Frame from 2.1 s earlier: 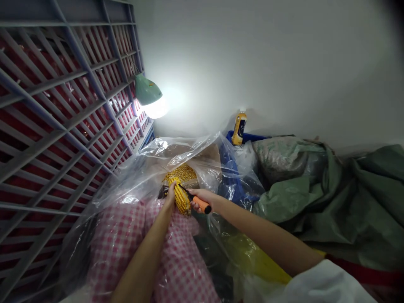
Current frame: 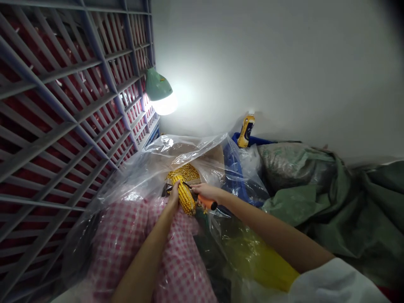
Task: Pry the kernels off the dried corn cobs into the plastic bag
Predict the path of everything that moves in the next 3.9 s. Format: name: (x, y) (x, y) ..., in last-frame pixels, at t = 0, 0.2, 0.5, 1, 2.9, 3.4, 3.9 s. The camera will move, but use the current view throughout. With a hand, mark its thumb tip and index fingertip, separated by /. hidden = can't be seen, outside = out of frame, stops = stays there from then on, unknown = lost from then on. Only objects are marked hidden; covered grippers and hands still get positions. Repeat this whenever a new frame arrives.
orange-handled screwdriver: hidden (194, 193) (194, 190) (202, 214) (195, 213) (193, 202) (201, 210)

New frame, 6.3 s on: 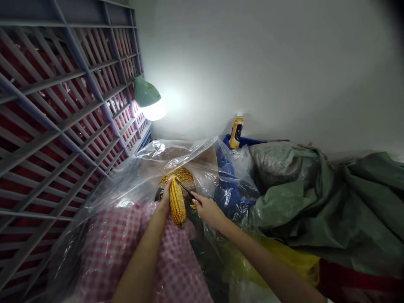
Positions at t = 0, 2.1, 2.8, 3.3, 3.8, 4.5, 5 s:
yellow dried corn cob: (177, 202) (179, 202) (179, 203) (180, 203) (180, 202) (179, 200) (187, 202)
orange-handled screwdriver: (191, 195) (187, 194) (192, 191) (195, 195) (206, 185) (196, 229) (201, 227)
right hand: (195, 199)/(190, 195) (187, 196)/(183, 192) (197, 196)/(191, 190) (195, 194)/(186, 200) (207, 188)/(203, 181) (193, 229)/(194, 224) (196, 227)/(199, 223)

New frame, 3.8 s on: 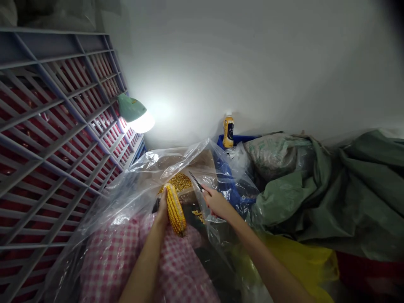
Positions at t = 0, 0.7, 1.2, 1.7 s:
orange-handled screwdriver: (202, 190) (197, 238) (201, 234) (215, 238)
right hand: (202, 194)/(199, 186) (193, 239)/(196, 233) (195, 235)/(200, 231) (213, 241)/(213, 235)

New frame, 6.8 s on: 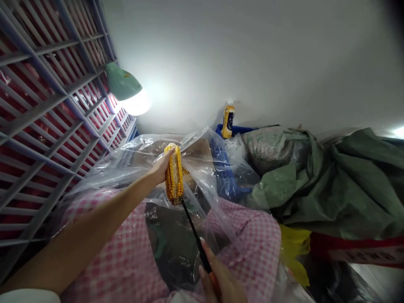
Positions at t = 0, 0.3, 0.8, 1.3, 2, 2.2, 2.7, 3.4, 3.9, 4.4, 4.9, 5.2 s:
yellow dried corn cob: (175, 174) (174, 175) (175, 175) (172, 170) (177, 171) (180, 171) (177, 171) (178, 171) (176, 166) (177, 168) stops
orange-handled screwdriver: (203, 253) (202, 252) (200, 249) (196, 243) (206, 241) (209, 242) (206, 250) (205, 250) (201, 241) (198, 241) (201, 234) (201, 239)
left hand: (176, 150)/(180, 157) (176, 149)/(178, 157) (178, 151)/(178, 157) (174, 150)/(171, 153) (169, 146)/(178, 154) (175, 149)/(183, 157) (169, 147)/(182, 155) (173, 145)/(184, 155) (171, 142)/(182, 150) (175, 145)/(182, 154) (179, 150)/(183, 159) (174, 148)/(180, 157)
right hand: (203, 269)/(200, 242) (204, 267)/(200, 242) (201, 259)/(197, 240) (195, 238)/(192, 232) (208, 250)/(204, 231) (211, 250)/(206, 231) (208, 259)/(204, 241) (208, 258)/(203, 240) (200, 240)/(197, 229) (195, 238)/(194, 226) (198, 240)/(195, 225) (201, 230)/(196, 224)

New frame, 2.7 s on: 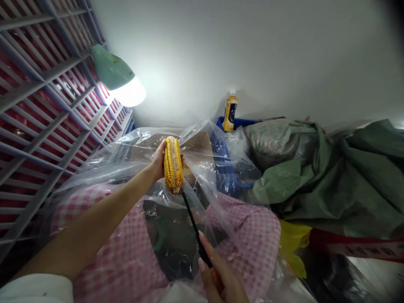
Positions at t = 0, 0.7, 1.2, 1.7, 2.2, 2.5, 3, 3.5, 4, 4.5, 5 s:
orange-handled screwdriver: (201, 247) (201, 248) (197, 238) (194, 238) (197, 231) (197, 236) (196, 235) (196, 231) (198, 233) (196, 237) (195, 231)
left hand: (165, 141)/(179, 149) (169, 139)/(182, 149) (166, 136)/(179, 144) (171, 139)/(180, 149) (176, 144)/(180, 154) (170, 142)/(178, 152) (172, 143)/(178, 154) (175, 145)/(179, 155) stops
right hand: (202, 258)/(200, 238) (203, 258)/(199, 237) (195, 238)/(194, 225) (191, 235)/(191, 222) (194, 237)/(192, 221) (197, 227)/(193, 219) (194, 229)/(190, 221) (190, 236)/(192, 222) (203, 228)/(205, 258) (195, 229)/(190, 224) (189, 236)/(191, 222)

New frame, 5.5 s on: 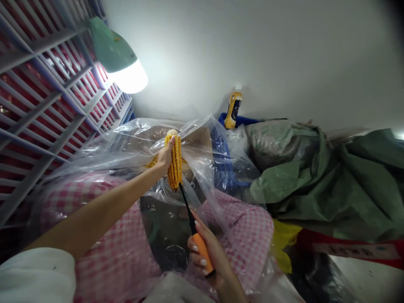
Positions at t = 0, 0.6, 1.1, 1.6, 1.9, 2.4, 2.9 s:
orange-handled screwdriver: (193, 226) (194, 226) (197, 219) (193, 222) (194, 218) (198, 216) (207, 214)
right hand: (195, 220)/(182, 226) (193, 219)/(189, 214) (197, 212)/(189, 210) (192, 215)/(189, 210) (189, 219)/(190, 208) (200, 209)/(191, 225) (209, 213)/(198, 221)

